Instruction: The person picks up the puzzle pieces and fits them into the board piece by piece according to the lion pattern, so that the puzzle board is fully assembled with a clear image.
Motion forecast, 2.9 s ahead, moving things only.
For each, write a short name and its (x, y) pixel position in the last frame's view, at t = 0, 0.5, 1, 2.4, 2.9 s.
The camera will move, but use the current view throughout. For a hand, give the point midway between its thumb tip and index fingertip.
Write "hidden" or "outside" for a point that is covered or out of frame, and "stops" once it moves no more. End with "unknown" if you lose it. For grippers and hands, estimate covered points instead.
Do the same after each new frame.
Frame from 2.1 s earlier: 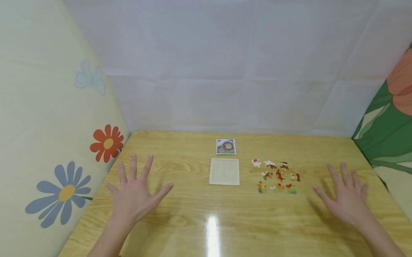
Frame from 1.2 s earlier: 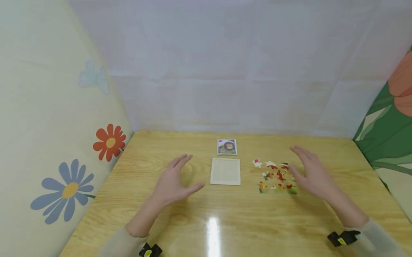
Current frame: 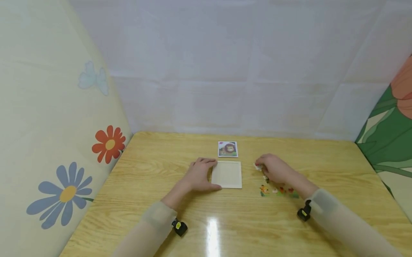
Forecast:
white puzzle piece with pink spot: (258, 167) (253, 163) (232, 164) (219, 166) (219, 166)
right hand: (245, 165) (240, 163) (219, 162) (210, 160) (236, 149)

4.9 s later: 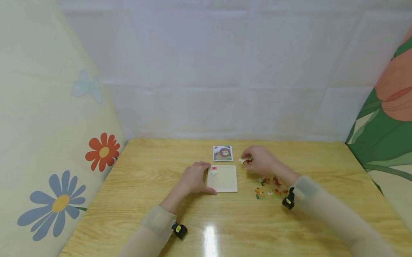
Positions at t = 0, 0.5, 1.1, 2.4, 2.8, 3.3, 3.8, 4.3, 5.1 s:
white puzzle piece with brown mane top: (245, 161) (230, 166) (223, 170) stops
puzzle piece with dark green corner and brown mane: hidden (280, 171) (280, 171) (280, 171) (280, 171) (280, 171) (281, 170) (281, 170) (264, 160)
right hand: (231, 162) (216, 167) (209, 170) (237, 155) (249, 157) (259, 163) (264, 171) (264, 170) (247, 161)

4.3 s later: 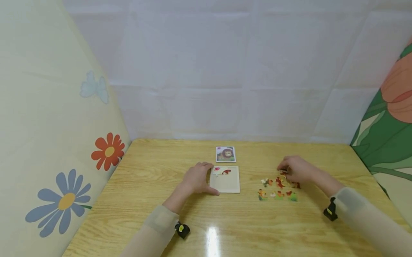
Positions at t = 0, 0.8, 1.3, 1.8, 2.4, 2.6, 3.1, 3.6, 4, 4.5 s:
puzzle piece with dark green corner and brown mane: (284, 171) (267, 161) (252, 163) (242, 166) (234, 170) stops
right hand: (267, 171) (250, 161) (237, 164) (227, 167) (220, 170) (219, 171) (219, 171) (219, 171) (228, 161) (240, 164)

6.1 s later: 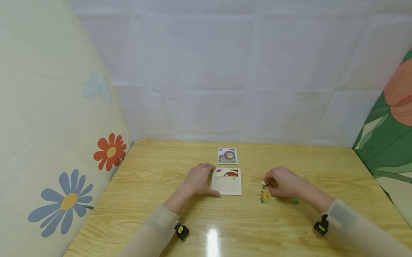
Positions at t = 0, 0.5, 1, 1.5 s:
white, green and orange puzzle piece: (267, 184) (265, 176) (252, 172) (233, 174)
right hand: (253, 183) (250, 177) (236, 171) (221, 172)

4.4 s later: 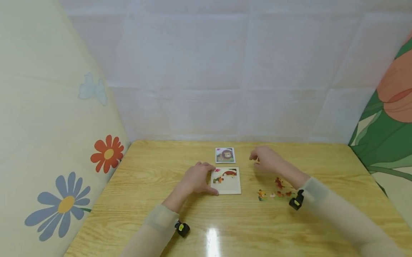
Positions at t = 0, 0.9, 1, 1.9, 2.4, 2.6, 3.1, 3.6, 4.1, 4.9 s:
reddish-brown lion mane puzzle piece: (280, 183) (280, 183) (279, 182) (274, 175) (258, 165) (251, 164) (236, 166) (230, 171) (228, 176) (226, 179)
right hand: (239, 161) (259, 174) (261, 177) (258, 175) (241, 166) (234, 165) (221, 166) (216, 171) (215, 176) (213, 179)

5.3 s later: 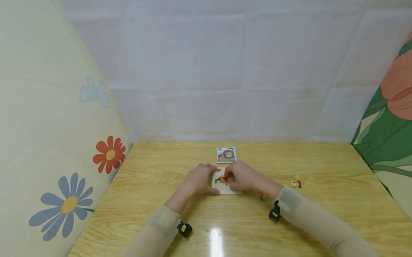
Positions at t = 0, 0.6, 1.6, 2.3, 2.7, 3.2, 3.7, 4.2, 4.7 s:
puzzle piece with cream lion face and mane edge: (297, 184) (297, 184) (297, 184) (297, 184) (297, 184) (297, 184) (296, 184) (297, 177) (281, 163)
right hand: (214, 179) (213, 180) (228, 166) (257, 166) (269, 171) (282, 177) (282, 184) (281, 178) (265, 164)

